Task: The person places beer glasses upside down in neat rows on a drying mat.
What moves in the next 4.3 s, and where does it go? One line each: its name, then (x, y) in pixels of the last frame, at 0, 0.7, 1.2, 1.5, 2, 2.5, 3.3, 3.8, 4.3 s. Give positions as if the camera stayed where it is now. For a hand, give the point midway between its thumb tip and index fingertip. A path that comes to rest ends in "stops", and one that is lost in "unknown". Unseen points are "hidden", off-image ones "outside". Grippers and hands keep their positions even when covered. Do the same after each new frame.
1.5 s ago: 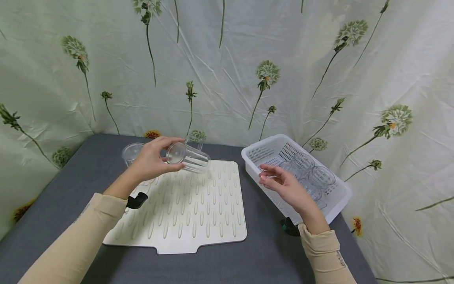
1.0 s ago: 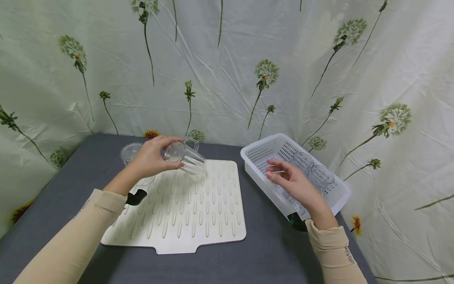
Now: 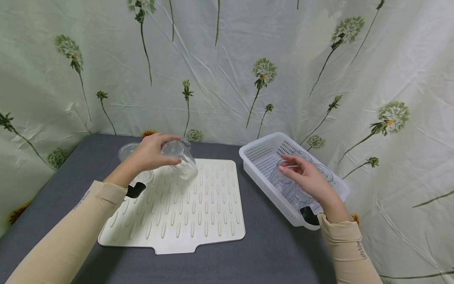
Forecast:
right hand: (279, 163) (288, 162) (297, 161) (297, 163) (293, 164) (292, 166) (293, 166) (291, 166) (288, 167)

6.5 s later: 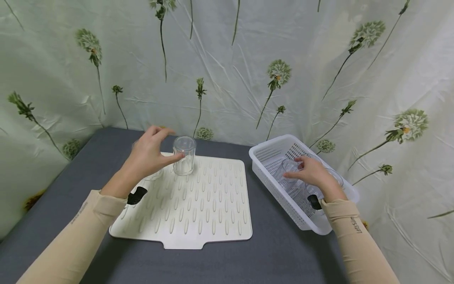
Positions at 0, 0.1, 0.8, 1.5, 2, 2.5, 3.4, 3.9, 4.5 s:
clear beer glass with handle: (289, 174) (289, 174) (288, 172) (287, 167) (288, 165) (287, 161) (283, 159) (277, 159) (273, 161)
left hand: (176, 145) (176, 147) (178, 159) (183, 162) (187, 163) (191, 165) (197, 167) (201, 166) (208, 169)
right hand: (287, 167) (287, 167) (287, 166) (292, 159) (296, 156) (298, 154) (296, 154) (290, 155) (287, 157)

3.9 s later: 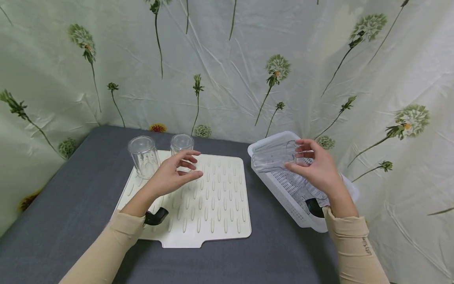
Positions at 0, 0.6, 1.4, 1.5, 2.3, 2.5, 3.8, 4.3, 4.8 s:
clear beer glass with handle: (276, 157) (271, 159) (263, 166) (260, 167) (251, 175) (247, 178) (240, 182) (238, 184) (236, 185)
left hand: (198, 164) (206, 168) (216, 171) (217, 172) (219, 169) (219, 169) (219, 168) (219, 171) (217, 173)
right hand: (289, 153) (286, 155) (280, 165) (280, 167) (270, 182) (268, 186) (260, 195) (258, 196) (256, 197)

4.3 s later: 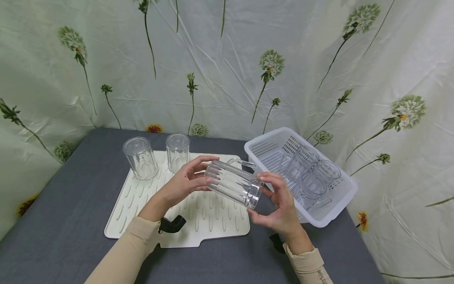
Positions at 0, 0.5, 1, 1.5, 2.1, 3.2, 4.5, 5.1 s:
clear beer glass with handle: (233, 182) (231, 183) (231, 182) (232, 180) (232, 177) (224, 169) (221, 161) (220, 160)
left hand: (214, 170) (212, 172) (211, 171) (212, 170) (212, 166) (212, 159) (214, 154) (216, 153)
right hand: (253, 194) (251, 195) (250, 193) (249, 192) (247, 189) (246, 183) (276, 156) (292, 150)

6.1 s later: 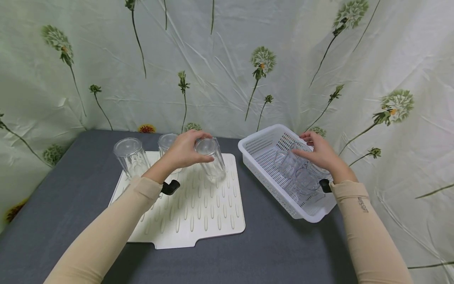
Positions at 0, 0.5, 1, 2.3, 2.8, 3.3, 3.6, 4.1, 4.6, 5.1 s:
left hand: (210, 149) (209, 147) (210, 147) (214, 147) (214, 148) (214, 147) (213, 144) (214, 145) (217, 153) (220, 165)

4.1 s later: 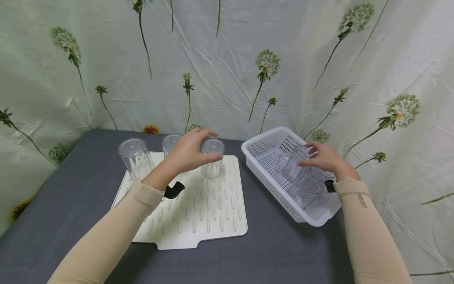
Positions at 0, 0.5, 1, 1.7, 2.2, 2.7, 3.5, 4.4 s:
clear beer glass with handle: (296, 163) (295, 160) (294, 156) (290, 158) (285, 165) (278, 171) (258, 179) (244, 182)
left hand: (218, 147) (221, 154) (224, 167) (221, 179) (220, 180) (220, 180) (222, 183) (222, 187)
right hand: (300, 155) (299, 152) (301, 149) (306, 152) (309, 161) (302, 165) (279, 171) (262, 179)

